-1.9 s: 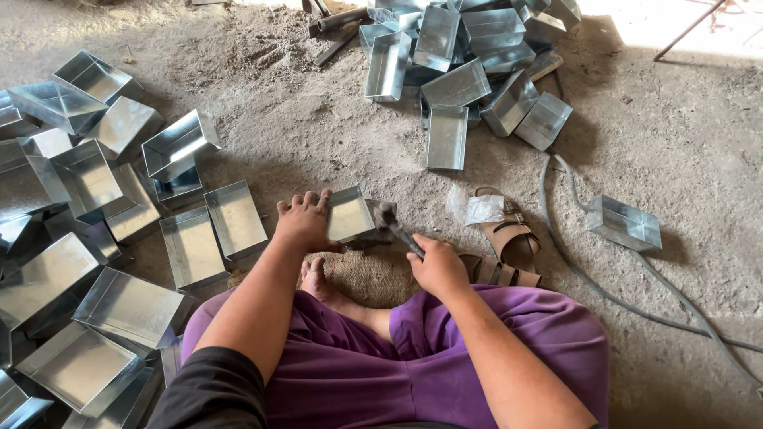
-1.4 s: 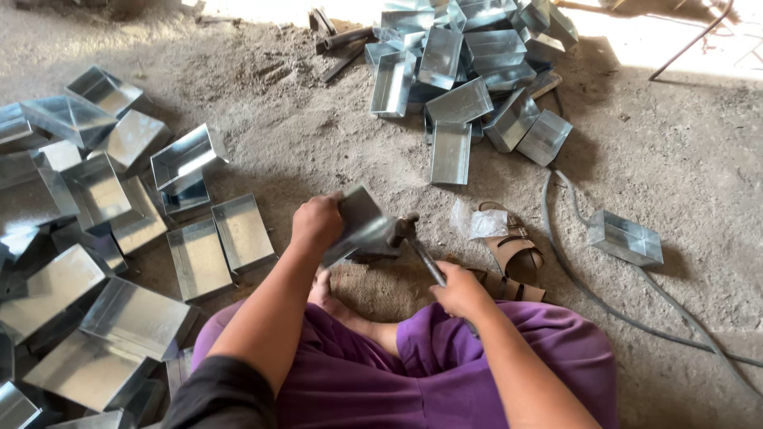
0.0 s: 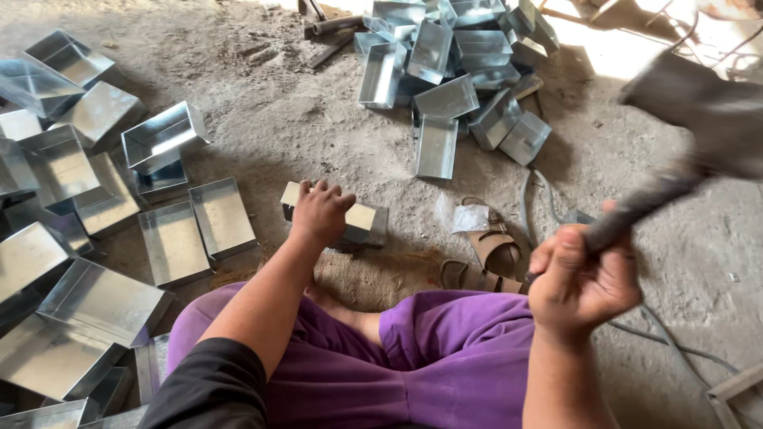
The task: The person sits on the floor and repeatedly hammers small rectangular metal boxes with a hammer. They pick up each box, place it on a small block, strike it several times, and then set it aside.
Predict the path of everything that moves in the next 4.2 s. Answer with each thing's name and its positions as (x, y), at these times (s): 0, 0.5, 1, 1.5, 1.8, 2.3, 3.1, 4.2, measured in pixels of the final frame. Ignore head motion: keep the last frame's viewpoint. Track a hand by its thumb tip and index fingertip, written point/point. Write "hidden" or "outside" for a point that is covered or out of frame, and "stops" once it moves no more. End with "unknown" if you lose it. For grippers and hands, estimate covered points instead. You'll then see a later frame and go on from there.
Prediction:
ball-peen hammer: (662, 185) (423, 204) (494, 177) (379, 199) (392, 196) (453, 209) (440, 209) (432, 218)
rectangular sheet-metal box: (330, 211) (329, 210) (369, 210) (375, 211) (371, 217) (321, 218) (343, 212) (354, 194)
left hand: (336, 206)/(348, 205) (336, 204)/(345, 204) (344, 206)/(351, 190) (351, 208)/(348, 186) (351, 209)/(351, 193) (327, 211)/(337, 202) (350, 245)/(334, 178) (364, 230)/(327, 169)
right hand: (555, 240)/(575, 210) (429, 247)/(435, 228) (484, 236)/(480, 231) (407, 231)/(412, 202) (414, 237)/(422, 214) (447, 249)/(448, 239) (444, 248)/(445, 241) (435, 259)/(440, 242)

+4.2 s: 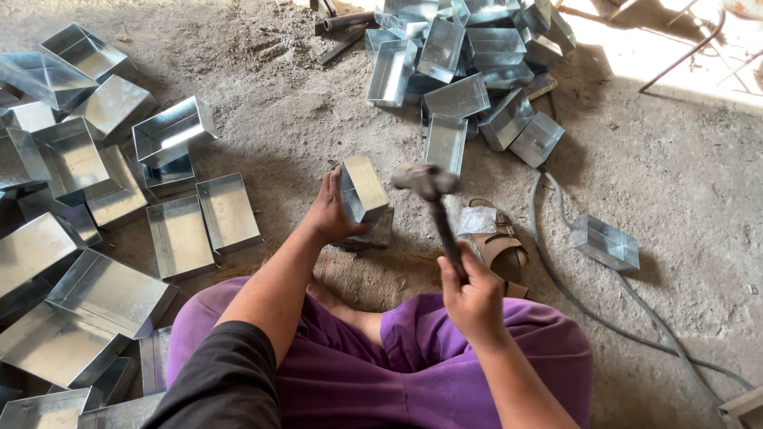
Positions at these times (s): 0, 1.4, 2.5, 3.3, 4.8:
ball-peen hammer: (440, 218) (430, 206) (411, 236) (419, 237) (473, 215)
rectangular sheet-metal box: (362, 191) (335, 208) (338, 213) (353, 217) (365, 228)
left hand: (371, 227)/(336, 165) (333, 243)/(326, 179) (346, 246)/(337, 185) (329, 207)/(333, 194) (349, 213)/(346, 200)
right hand: (441, 260)/(447, 243) (432, 244)/(434, 245) (421, 266)/(428, 267) (428, 266)/(434, 263) (462, 243)/(460, 244)

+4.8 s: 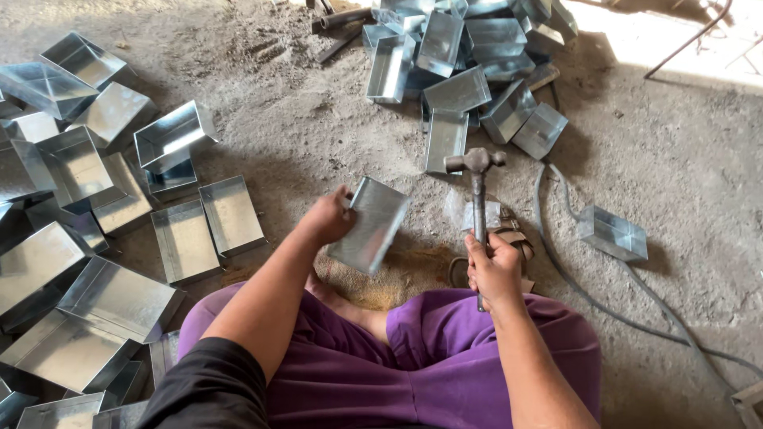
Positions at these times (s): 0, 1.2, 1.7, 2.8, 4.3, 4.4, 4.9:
ball-peen hammer: (478, 209) (436, 220) (384, 251) (637, 200) (436, 217) (435, 218) (413, 237)
rectangular sheet-metal box: (370, 224) (340, 214) (338, 209) (383, 207) (347, 217) (345, 210) (346, 209)
left hand: (353, 210)/(350, 196) (329, 200)/(292, 175) (317, 205)/(314, 200) (362, 207)/(354, 180) (343, 200)/(342, 192) (352, 213)/(341, 182) (349, 242)/(343, 179)
right hand: (468, 237)/(466, 239) (440, 256)/(444, 244) (412, 271)/(414, 254) (553, 235)/(559, 205) (438, 254)/(443, 246) (439, 254)/(445, 243) (429, 265)/(431, 254)

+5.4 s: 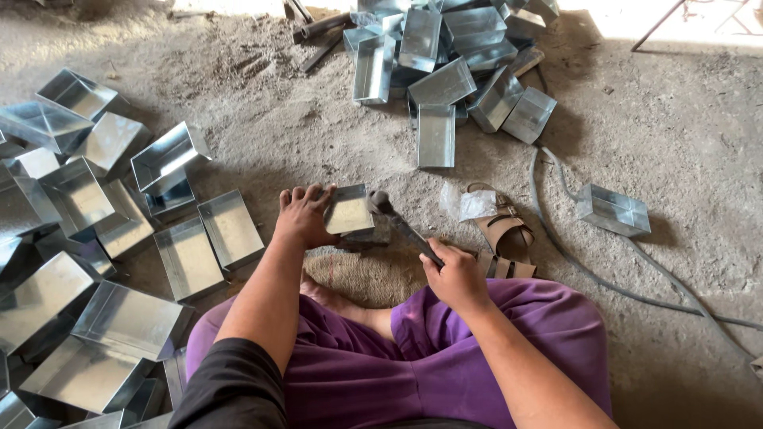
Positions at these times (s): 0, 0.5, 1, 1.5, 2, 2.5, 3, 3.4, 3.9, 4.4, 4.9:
ball-peen hammer: (405, 228) (402, 234) (408, 233) (459, 212) (400, 219) (408, 236) (411, 214) (419, 222) (428, 243) (428, 227) (369, 242)
rectangular sheet-metal box: (340, 211) (339, 208) (338, 210) (316, 230) (315, 231) (348, 183) (348, 191) (355, 190) (343, 207) (338, 205) (335, 192)
left hand: (340, 244)/(332, 182) (341, 242)/(333, 179) (341, 243)/(330, 180) (322, 222)/(314, 231) (326, 229)/(299, 198) (362, 224)/(320, 162) (361, 230)/(323, 169) (359, 231)/(326, 170) (348, 244)/(334, 181) (317, 211)/(304, 197) (306, 200)/(311, 201)
right hand: (422, 254)/(426, 237) (419, 263)/(423, 244) (420, 258)/(424, 244) (438, 245)/(439, 239) (409, 249)/(416, 230) (410, 252)/(409, 257) (432, 245)/(434, 233) (431, 252)/(435, 240) (426, 257)/(429, 263) (424, 252)/(429, 254) (395, 263)/(395, 244)

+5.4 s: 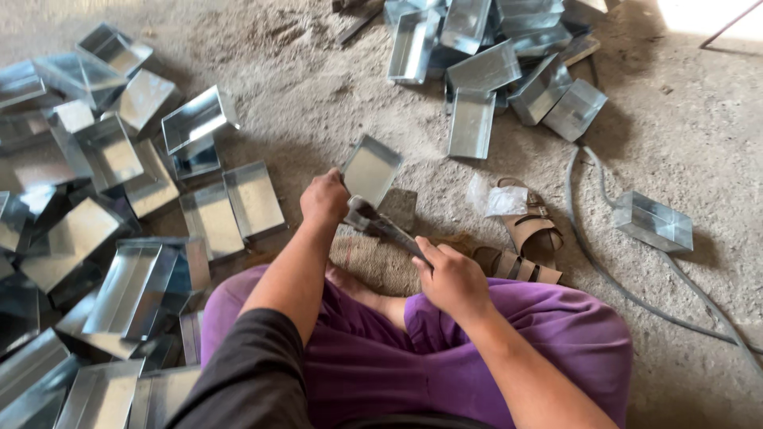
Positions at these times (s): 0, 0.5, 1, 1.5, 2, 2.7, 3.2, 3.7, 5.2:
ball-peen hammer: (391, 232) (411, 226) (438, 226) (558, 160) (420, 162) (506, 187) (428, 200) (443, 202) (439, 206)
rectangular sheet-metal box: (368, 174) (364, 185) (370, 184) (390, 203) (389, 209) (349, 195) (347, 192) (361, 198) (355, 199)
left hand: (337, 187)/(341, 183) (339, 195)/(335, 178) (379, 190)/(386, 190) (367, 185)/(371, 168) (368, 186)/(371, 174) (363, 190)/(370, 183) (364, 190)/(370, 182) (363, 192)/(348, 162) (370, 237)/(342, 164)
right hand: (416, 261)/(420, 237) (426, 254)/(432, 234) (448, 258)/(451, 248) (535, 226)/(531, 219) (442, 205)/(445, 183) (487, 211)/(485, 207) (436, 223)/(443, 201) (444, 227)/(454, 205) (441, 233)/(449, 210)

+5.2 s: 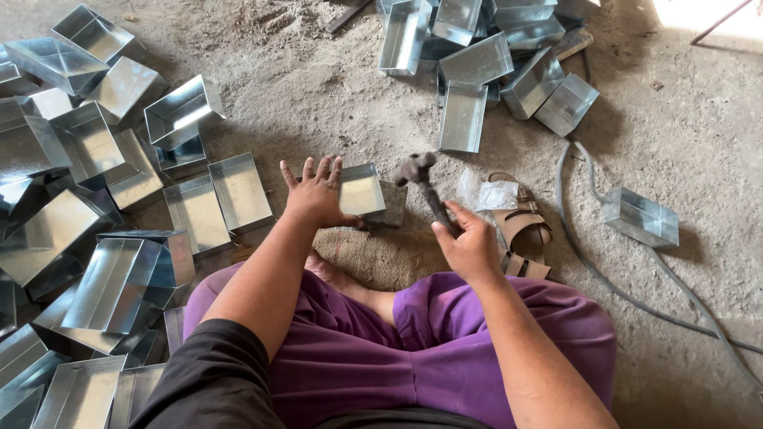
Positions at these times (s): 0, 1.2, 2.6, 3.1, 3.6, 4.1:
ball-peen hammer: (433, 199) (439, 289) (441, 223) (433, 237) (457, 188) (414, 200)
rectangular sheet-metal box: (349, 192) (395, 247) outside outside outside hidden
rectangular sheet-metal box: (112, 284) (112, 284) (143, 273) (289, 175) (341, 190) (345, 188)
left hand: (363, 230)/(336, 156) (389, 276)/(410, 213) (170, 275)/(162, 273) (277, 198)/(280, 201) (359, 220)/(344, 160) (349, 225)/(342, 156)
right hand: (436, 226)/(444, 203) (409, 250)/(414, 238) (434, 243)/(448, 208) (422, 232)/(427, 223) (452, 201)/(464, 177) (420, 208)/(421, 195)

